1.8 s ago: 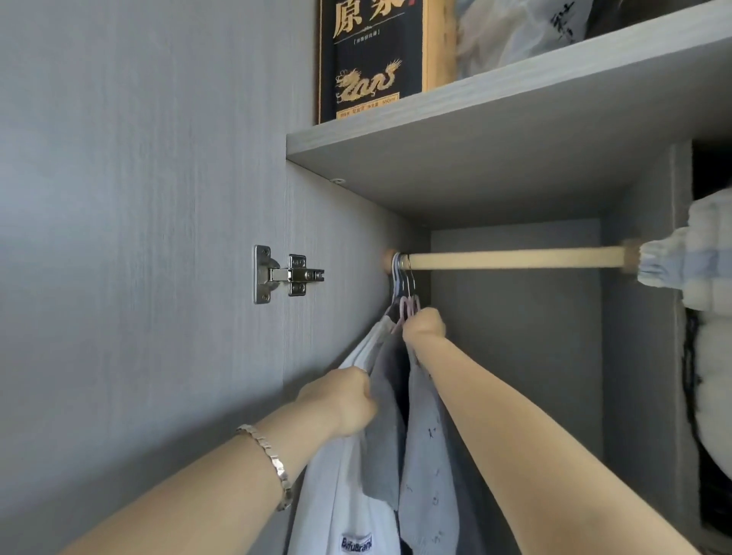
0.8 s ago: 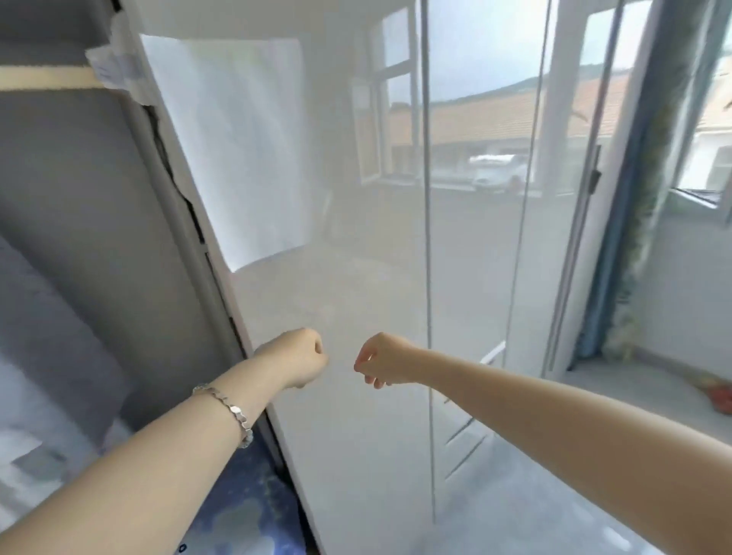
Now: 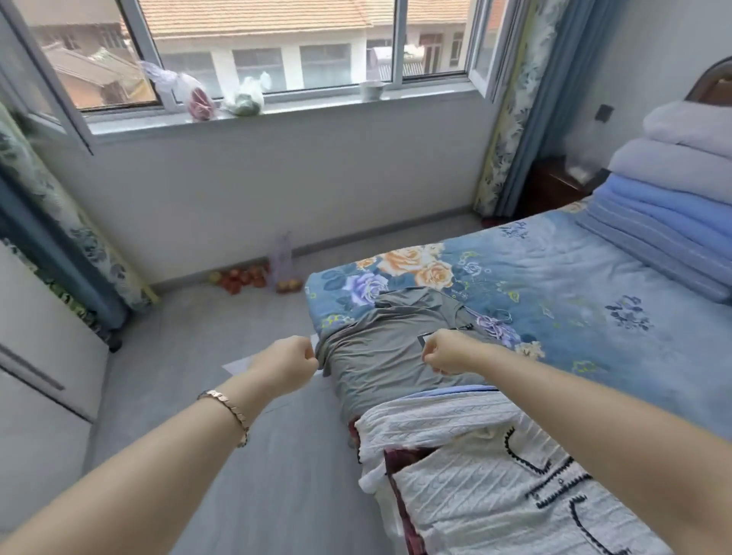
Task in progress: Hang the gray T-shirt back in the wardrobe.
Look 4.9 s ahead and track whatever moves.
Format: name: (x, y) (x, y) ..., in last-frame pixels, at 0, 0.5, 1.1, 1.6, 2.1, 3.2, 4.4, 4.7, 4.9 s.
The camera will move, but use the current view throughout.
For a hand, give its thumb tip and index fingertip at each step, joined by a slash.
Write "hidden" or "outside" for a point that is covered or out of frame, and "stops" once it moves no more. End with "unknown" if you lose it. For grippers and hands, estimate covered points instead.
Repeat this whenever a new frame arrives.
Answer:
gray T-shirt with tag on lavender hanger: (395, 349) (395, 349) (430, 361) (439, 352) (408, 302) outside hidden hidden hidden
left hand: (307, 358)/(310, 364) (407, 294)/(409, 301) (446, 317)/(448, 322) (438, 316)/(441, 321) (382, 288)/(384, 292) unknown
right hand: (431, 355)/(428, 365) (512, 348)/(508, 349) (501, 354)/(508, 354) (502, 337)/(495, 333) (433, 270)/(433, 267) unknown

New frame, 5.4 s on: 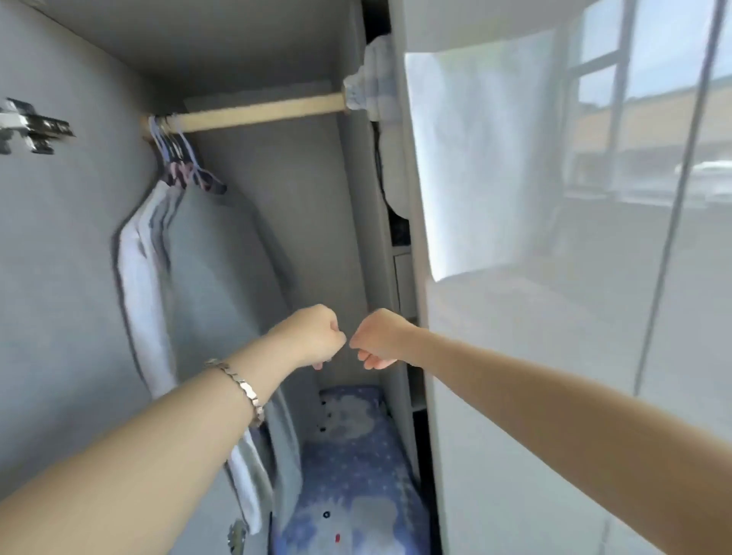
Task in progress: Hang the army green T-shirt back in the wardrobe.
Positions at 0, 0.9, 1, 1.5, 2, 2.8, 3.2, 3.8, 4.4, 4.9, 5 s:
army green T-shirt on pink hanger: hidden hidden hidden hidden hidden hidden hidden outside outside (362, 426) (350, 383)

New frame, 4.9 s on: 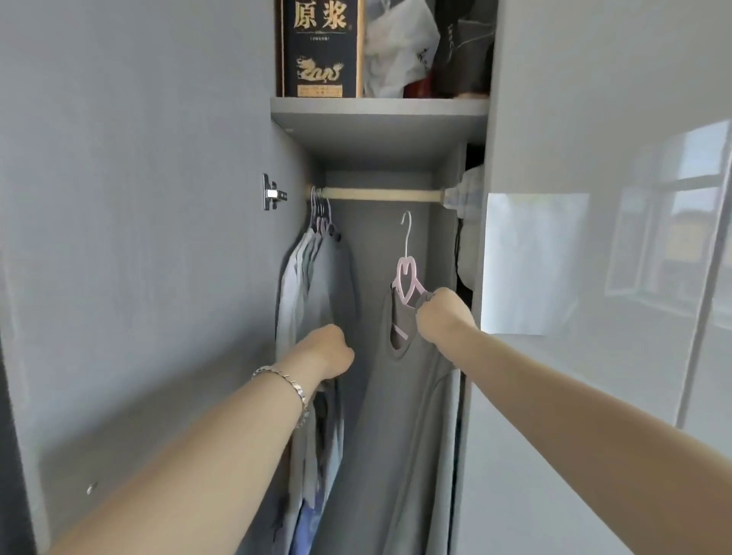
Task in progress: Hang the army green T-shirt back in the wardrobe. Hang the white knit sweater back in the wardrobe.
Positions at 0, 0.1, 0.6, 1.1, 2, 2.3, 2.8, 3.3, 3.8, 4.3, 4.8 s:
army green T-shirt on pink hanger: (400, 441) (396, 400) (374, 311) (345, 319) hidden hidden hidden hidden hidden hidden hidden
left hand: (338, 349)/(342, 361) (343, 329)/(346, 336) (328, 260)/(332, 265) (329, 260)/(329, 266) outside unknown
right hand: (421, 318)/(419, 309) (420, 284)/(418, 282) (360, 226)/(363, 224) (335, 247)/(339, 252) unknown

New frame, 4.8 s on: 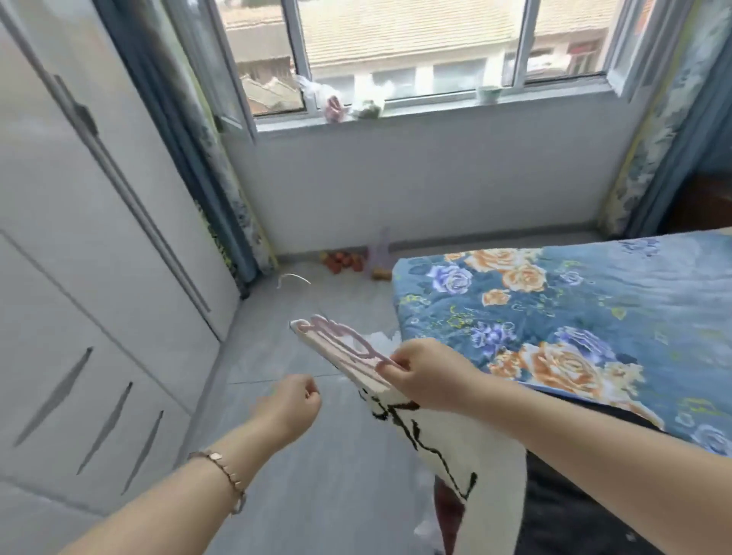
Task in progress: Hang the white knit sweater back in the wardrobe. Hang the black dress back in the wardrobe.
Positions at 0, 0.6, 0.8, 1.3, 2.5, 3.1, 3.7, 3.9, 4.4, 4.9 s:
white knit sweater with black trim: (463, 452) outside outside hidden hidden hidden hidden hidden hidden hidden
black dress with red trim: (451, 424) (451, 424) (451, 424) (451, 424) (451, 424) (451, 424) (451, 424) (451, 424) outside outside
left hand: (310, 393)/(316, 405) outside unknown
right hand: (374, 359)/(408, 382) outside unknown

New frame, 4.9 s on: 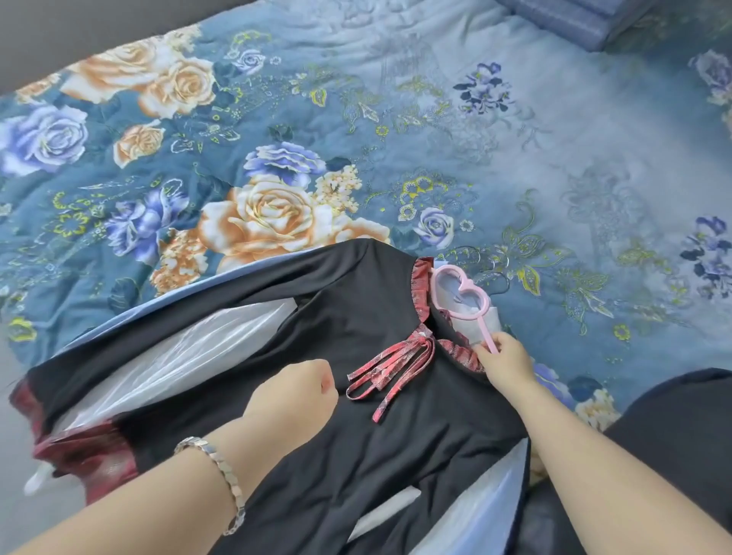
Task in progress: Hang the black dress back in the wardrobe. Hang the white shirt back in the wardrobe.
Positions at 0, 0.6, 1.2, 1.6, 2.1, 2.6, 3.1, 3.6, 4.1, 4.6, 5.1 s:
black dress with red trim: (355, 435) outside hidden hidden hidden hidden hidden hidden hidden hidden hidden
left hand: (317, 378)/(322, 388) outside unknown

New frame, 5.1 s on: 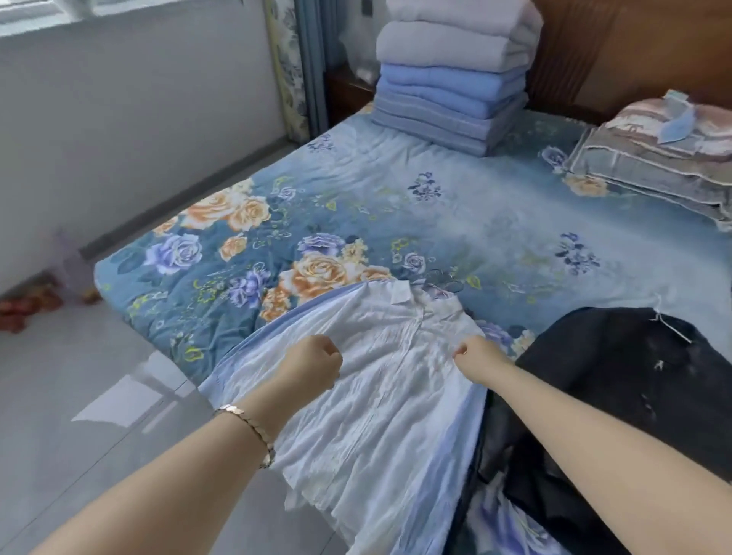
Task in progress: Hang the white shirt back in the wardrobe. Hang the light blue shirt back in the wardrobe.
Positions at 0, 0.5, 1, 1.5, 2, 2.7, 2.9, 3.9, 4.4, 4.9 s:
white collared shirt on metal hanger: (372, 400) (372, 400) (395, 392) (396, 369) (328, 414) hidden hidden hidden hidden hidden
left hand: (329, 357)/(341, 365) (387, 298)/(393, 301) (379, 305)/(386, 309) (347, 314)/(359, 314) (125, 450)/(140, 451) unknown
right hand: (462, 357)/(461, 371) (460, 315)/(466, 311) (459, 316)/(465, 316) (455, 290)/(440, 281) (268, 347)/(256, 352) unknown

